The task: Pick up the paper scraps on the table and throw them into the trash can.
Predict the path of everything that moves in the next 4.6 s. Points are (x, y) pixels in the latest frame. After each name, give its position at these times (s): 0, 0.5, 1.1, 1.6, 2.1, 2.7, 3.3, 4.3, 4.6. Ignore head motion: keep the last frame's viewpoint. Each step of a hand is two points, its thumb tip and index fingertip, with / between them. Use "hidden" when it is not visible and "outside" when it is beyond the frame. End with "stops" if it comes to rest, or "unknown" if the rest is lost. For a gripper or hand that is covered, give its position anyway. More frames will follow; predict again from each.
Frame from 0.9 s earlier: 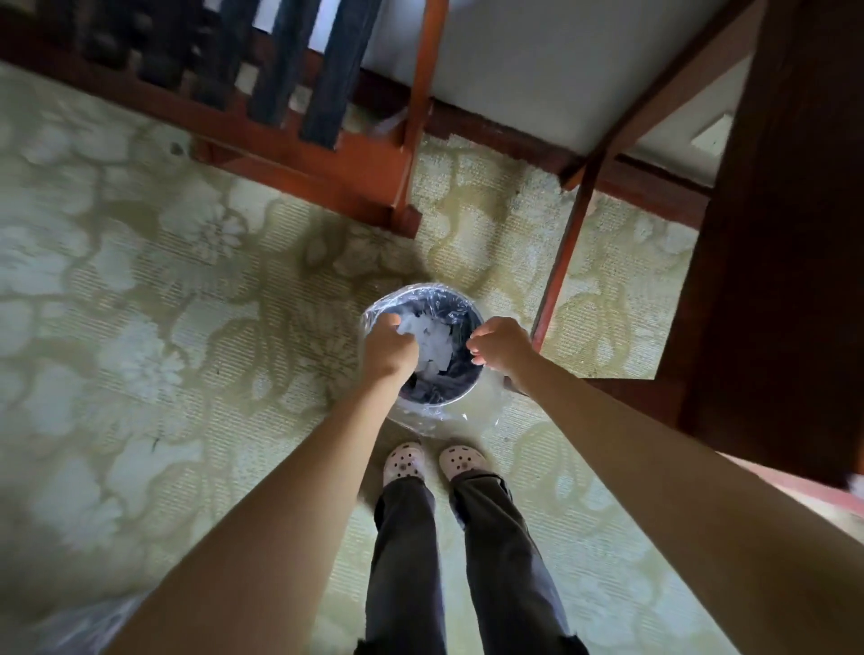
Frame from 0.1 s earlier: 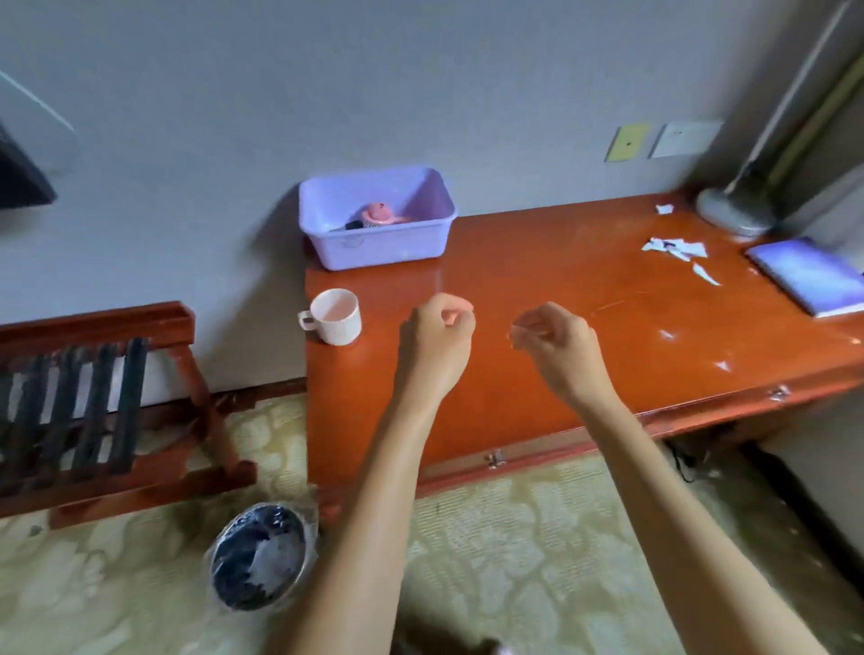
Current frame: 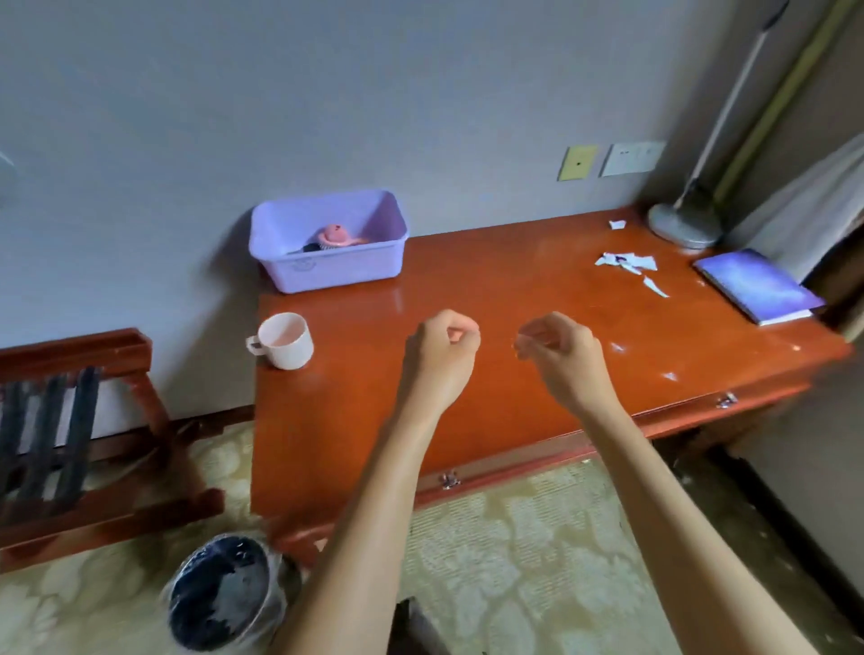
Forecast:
small white paper scraps: (607, 259) (607, 259) (607, 259) (611, 263) (608, 275) (614, 274) (598, 247) (594, 248) (550, 295)
bunch of torn white paper scraps: (637, 263) (637, 263) (637, 263) (632, 267) (624, 275) (650, 262) (625, 241) (617, 260) (579, 301)
left hand: (469, 328)/(485, 326) (650, 281)/(656, 283) (642, 261)/(640, 260) (616, 260)/(613, 258) (615, 260)/(607, 260) (624, 259)/(608, 245) (604, 230)/(603, 232) (605, 235)/(609, 231) (563, 283)/(561, 281)
right hand: (522, 335)/(517, 334) (686, 288)/(675, 289) (670, 277)/(674, 277) (648, 265)/(647, 261) (639, 270)/(639, 265) (648, 251)/(655, 245) (626, 229)/(628, 210) (627, 242)/(625, 240) (590, 288)/(597, 276)

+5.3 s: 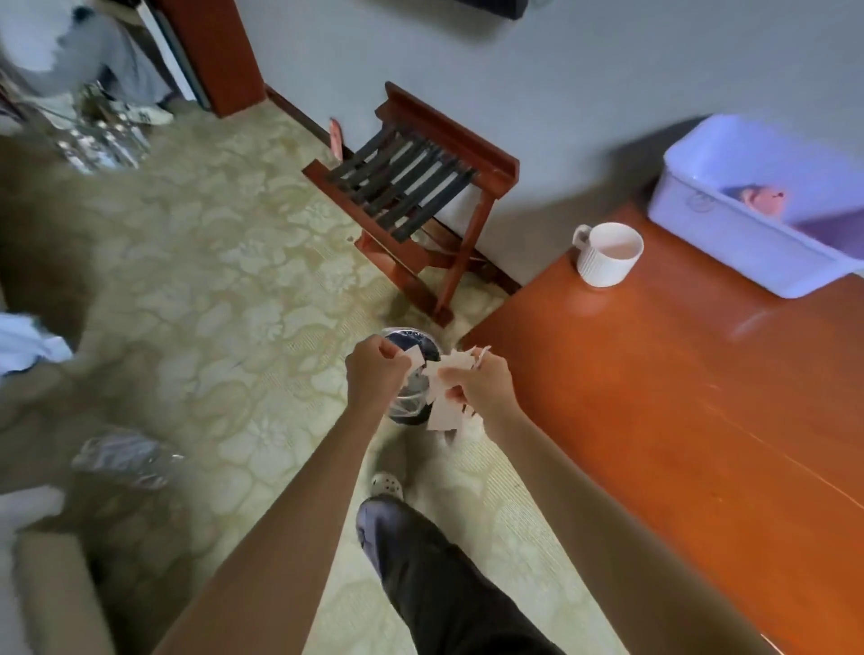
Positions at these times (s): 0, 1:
small white paper scraps: (413, 359) (387, 343)
bunch of torn white paper scraps: (450, 388) (399, 365)
left hand: (402, 361)/(403, 358) (380, 338)/(381, 340)
right hand: (445, 378)/(451, 373) (403, 350)/(408, 355)

